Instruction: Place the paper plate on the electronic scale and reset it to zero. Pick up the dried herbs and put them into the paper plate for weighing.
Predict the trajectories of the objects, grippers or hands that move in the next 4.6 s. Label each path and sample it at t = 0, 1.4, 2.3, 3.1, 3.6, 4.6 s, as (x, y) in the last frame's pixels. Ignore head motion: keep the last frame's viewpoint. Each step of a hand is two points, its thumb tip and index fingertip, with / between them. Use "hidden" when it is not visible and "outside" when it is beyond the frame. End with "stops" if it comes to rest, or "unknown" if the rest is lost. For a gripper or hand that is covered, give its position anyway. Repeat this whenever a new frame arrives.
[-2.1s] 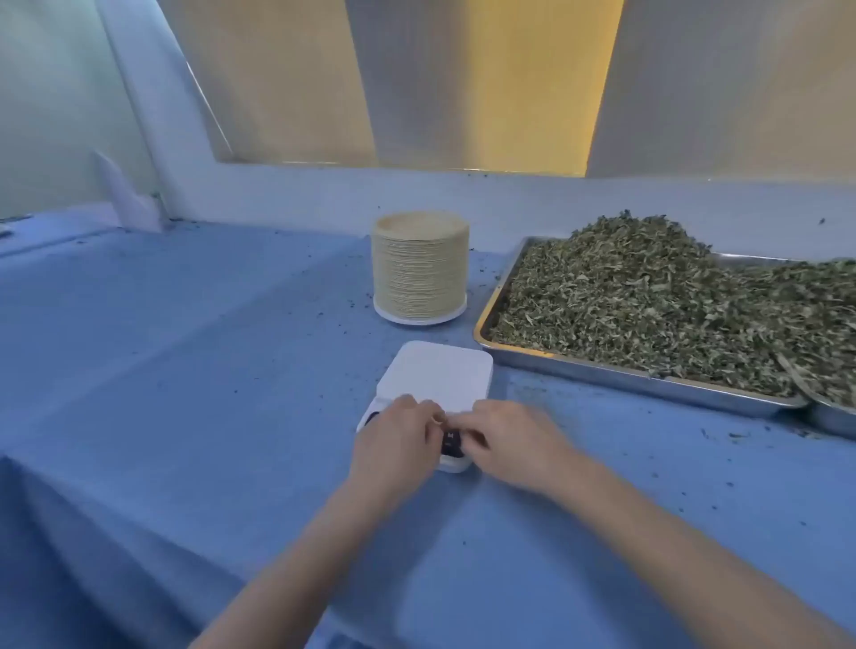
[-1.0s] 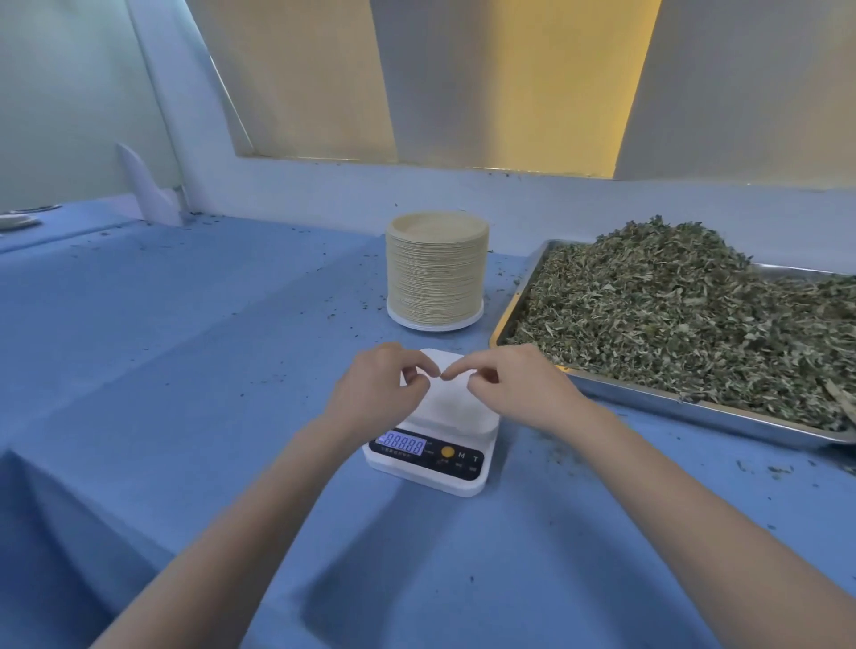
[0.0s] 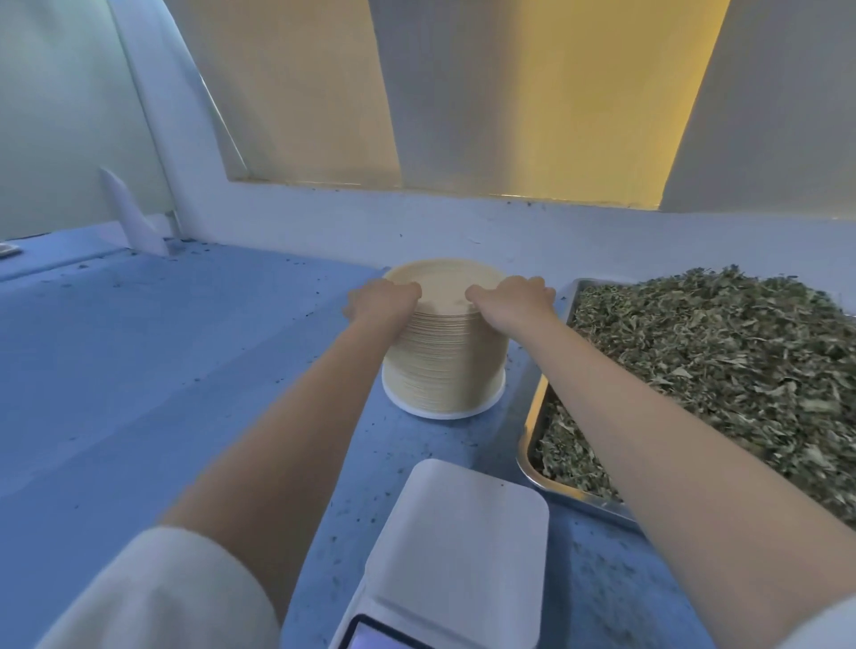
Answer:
beige paper plate: (445, 285) (447, 265) (473, 348) (458, 510) (473, 542) (473, 542)
left hand: (408, 291)/(388, 295) (392, 258)/(376, 242) (380, 358)/(383, 328) (380, 514)/(367, 460) (450, 507)/(460, 524) (390, 545)/(409, 554)
right hand: (471, 289)/(494, 314) (490, 262)/(501, 217) (550, 343)/(564, 266) (527, 532)/(514, 469) (518, 557)/(488, 542) outside

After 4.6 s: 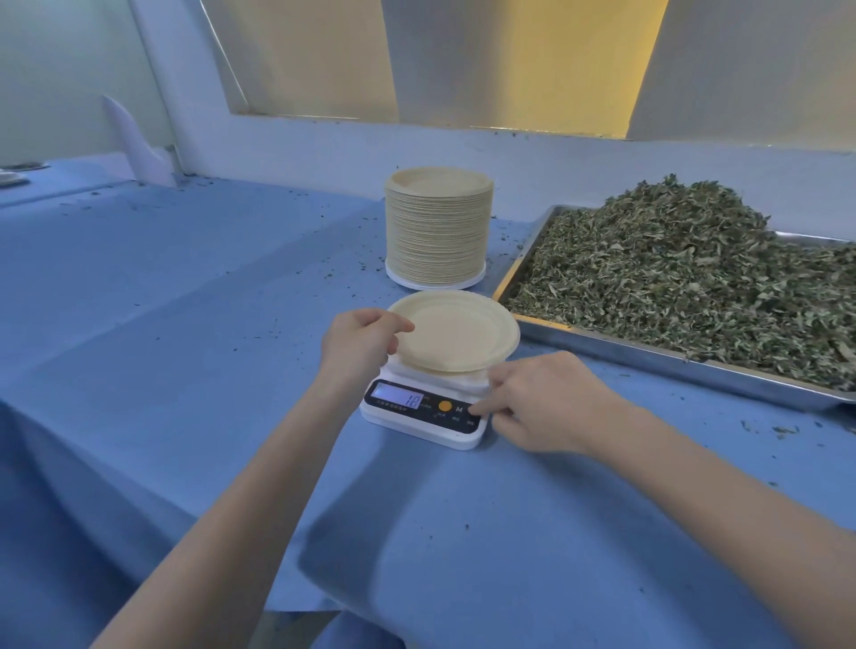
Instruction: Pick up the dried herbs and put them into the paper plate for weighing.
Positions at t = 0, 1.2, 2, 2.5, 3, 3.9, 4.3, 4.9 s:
handful of dried herbs: hidden (648, 281) (611, 231) (500, 252) (468, 327) (468, 327) (468, 327) (449, 322)
left hand: (401, 323)/(413, 328) (612, 266)/(597, 258) (590, 229)/(584, 221) (477, 250)/(496, 255) (427, 274)/(436, 286) (566, 264)/(581, 275) (463, 267)/(462, 273) (425, 295)/(392, 293)
right hand: (480, 396)/(449, 400) (642, 288)/(666, 268) (592, 243)/(598, 210) (480, 275)/(478, 238) (448, 296)/(449, 287) (552, 282)/(561, 278) (454, 292)/(454, 272) (454, 380)/(477, 282)

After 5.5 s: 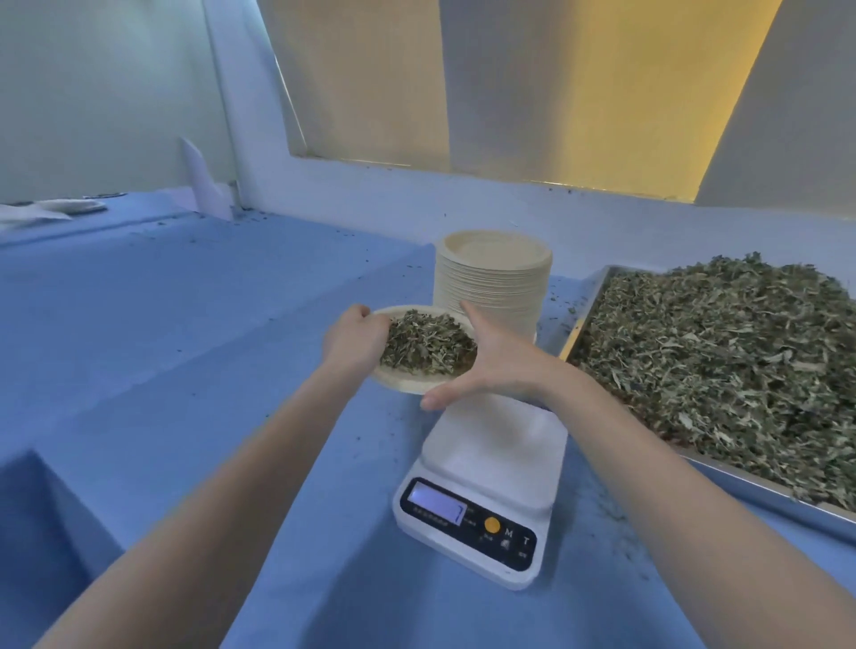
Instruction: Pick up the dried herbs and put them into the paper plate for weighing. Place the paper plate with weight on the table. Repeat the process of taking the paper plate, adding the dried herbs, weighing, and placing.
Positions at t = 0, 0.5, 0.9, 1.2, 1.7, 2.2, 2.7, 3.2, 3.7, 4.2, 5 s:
beige paper plate: (424, 351) (336, 315) (338, 314) (343, 305) stops
beige paper plate: (494, 250) (494, 250) (494, 250) (494, 250) (494, 250) (490, 246) (495, 225) (501, 265) (491, 407) (495, 418) (503, 425)
handful of dried herbs: (427, 344) (338, 312) (340, 310) (345, 303) (337, 303) stops
left hand: (378, 317)/(370, 308) (306, 296)/(303, 295) (311, 293)/(313, 302) (320, 285)/(312, 285) (404, 239)/(394, 226) (468, 253)/(449, 260) (465, 226)/(434, 214) (455, 277)/(426, 249) (453, 420)/(427, 405) (456, 372)/(442, 355) (448, 397)/(456, 409)
right hand: (420, 405)/(458, 297) (326, 349)/(359, 294) (327, 340)/(360, 287) (323, 330)/(360, 276) (383, 293)/(413, 211) (508, 255)/(521, 264) (526, 235)/(551, 232) (555, 273)/(563, 265) (538, 428)/(548, 415) (542, 405)/(547, 376) (521, 505)/(553, 495)

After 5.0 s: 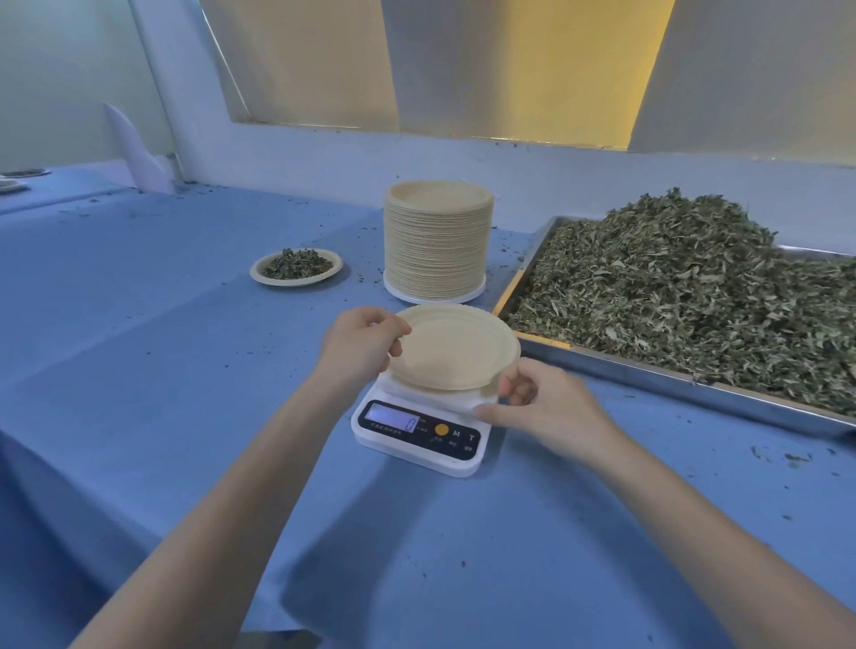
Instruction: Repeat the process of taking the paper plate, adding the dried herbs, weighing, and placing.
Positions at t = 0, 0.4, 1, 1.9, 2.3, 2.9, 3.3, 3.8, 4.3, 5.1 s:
handful of dried herbs: hidden hidden (602, 317) (501, 280) (447, 331) stops
small clump of dried herbs: hidden hidden hidden hidden hidden hidden hidden (615, 333) (619, 286) (453, 286)
left hand: (400, 325)/(408, 335) (476, 294)/(482, 303) (594, 312)/(578, 303) (476, 265)/(492, 264) (418, 305)/(429, 303) (457, 287)/(469, 289) (519, 280)/(525, 287) (601, 330)/(601, 336) (599, 285)/(617, 278) (439, 282)/(449, 278)
right hand: (470, 411)/(498, 401) (503, 338)/(516, 343) (581, 341)/(599, 304) (474, 282)/(477, 247) (440, 309)/(443, 294) (455, 302)/(447, 297) (504, 296)/(507, 300) (606, 350)/(609, 333) (598, 292)/(596, 274) (441, 294)/(441, 277)

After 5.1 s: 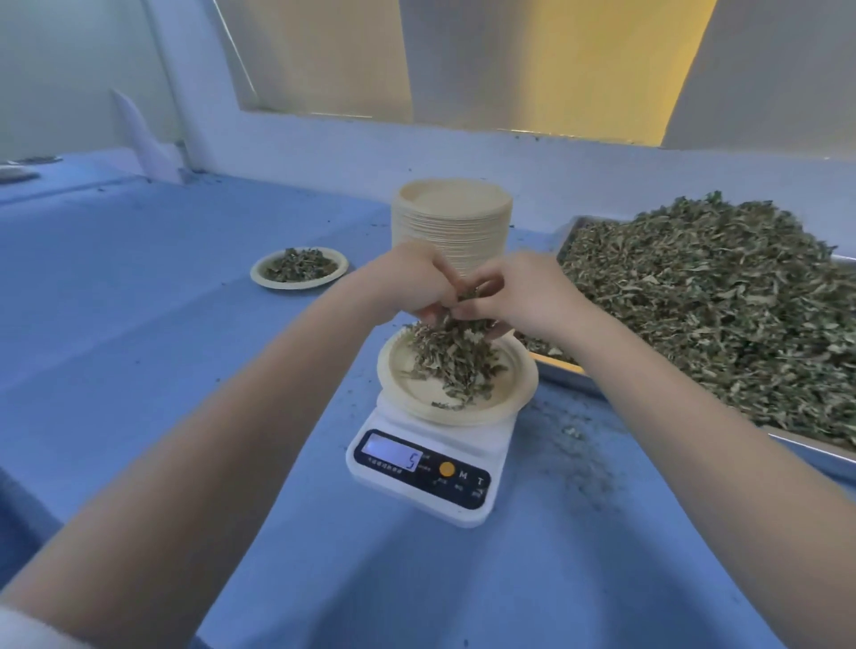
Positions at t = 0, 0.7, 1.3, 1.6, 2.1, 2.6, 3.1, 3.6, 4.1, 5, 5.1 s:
beige paper plate: (457, 376) (457, 376) (457, 376) (457, 376) (457, 376) (457, 376) (457, 376) (457, 376) (458, 372) (395, 322) (361, 312)
handful of dried herbs: (452, 361) (452, 361) (452, 361) (452, 361) (452, 361) (452, 361) (452, 361) (452, 361) (459, 360) (398, 310) (365, 300)
small clump of dried herbs: (464, 305) (477, 296) (466, 303) (468, 301) (474, 284) (472, 283) (479, 283) hidden hidden hidden hidden
left hand: (449, 301)/(460, 295) (469, 287)/(480, 282) (442, 289)/(456, 283) (440, 293)/(452, 288) (449, 295)/(458, 291) (451, 283)/(462, 282) (466, 274)/(475, 280) (516, 281)/(528, 286) (414, 311)/(417, 311) (321, 291)/(344, 291) (295, 278)/(316, 270)
right hand: (451, 315)/(450, 296) (459, 298)/(456, 283) (451, 294)/(452, 280) (450, 296)/(453, 283) (456, 291)/(459, 279) (458, 292)/(457, 281) (465, 288)/(462, 276) (530, 329)/(523, 308) (509, 403)/(499, 320) (418, 381)/(423, 268) (384, 369)/(392, 267)

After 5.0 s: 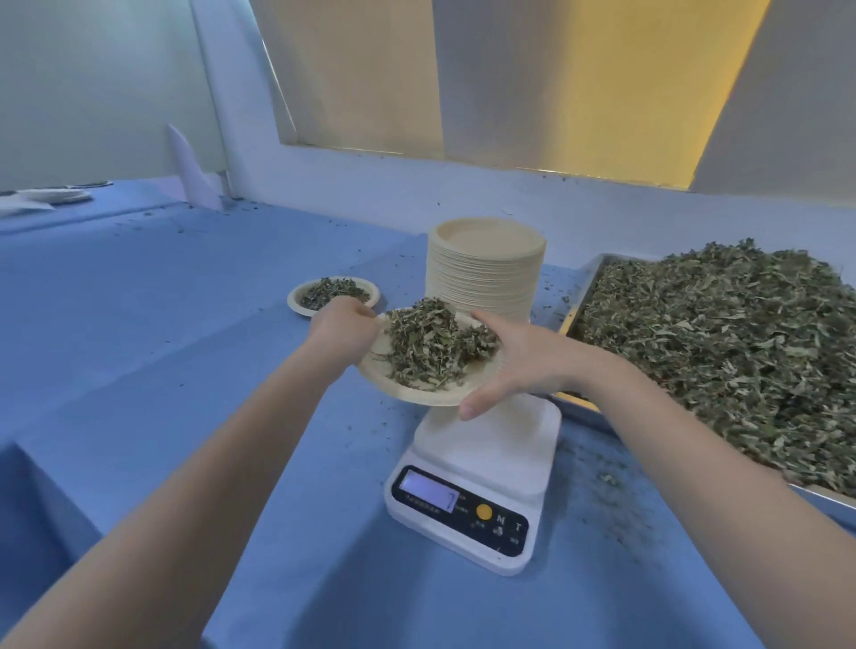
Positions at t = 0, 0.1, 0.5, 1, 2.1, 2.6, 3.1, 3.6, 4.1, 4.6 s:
beige paper plate: (431, 357) (398, 346) (287, 329) (239, 338) stops
beige paper plate: (487, 240) (487, 240) (487, 240) (487, 240) (490, 231) (484, 234) (492, 212) (485, 356) (485, 407) (484, 417)
handful of dried herbs: (433, 345) (402, 334) (291, 321) (243, 329) stops
left hand: (358, 323)/(380, 323) (334, 309)/(353, 302) (219, 317)/(235, 304) (197, 328)/(192, 330) (472, 230)/(449, 224) (454, 229)/(428, 221) (444, 216)/(430, 200) (431, 361)/(408, 325) (433, 382)/(403, 351) (396, 376)/(406, 344)
right hand: (455, 417)/(457, 304) (421, 403)/(426, 302) (289, 373)/(322, 291) (235, 378)/(270, 307) (480, 256)/(513, 207) (470, 251)/(526, 204) (481, 236)/(538, 177) (466, 406)/(514, 330) (458, 456)/(525, 356) (483, 455)/(528, 350)

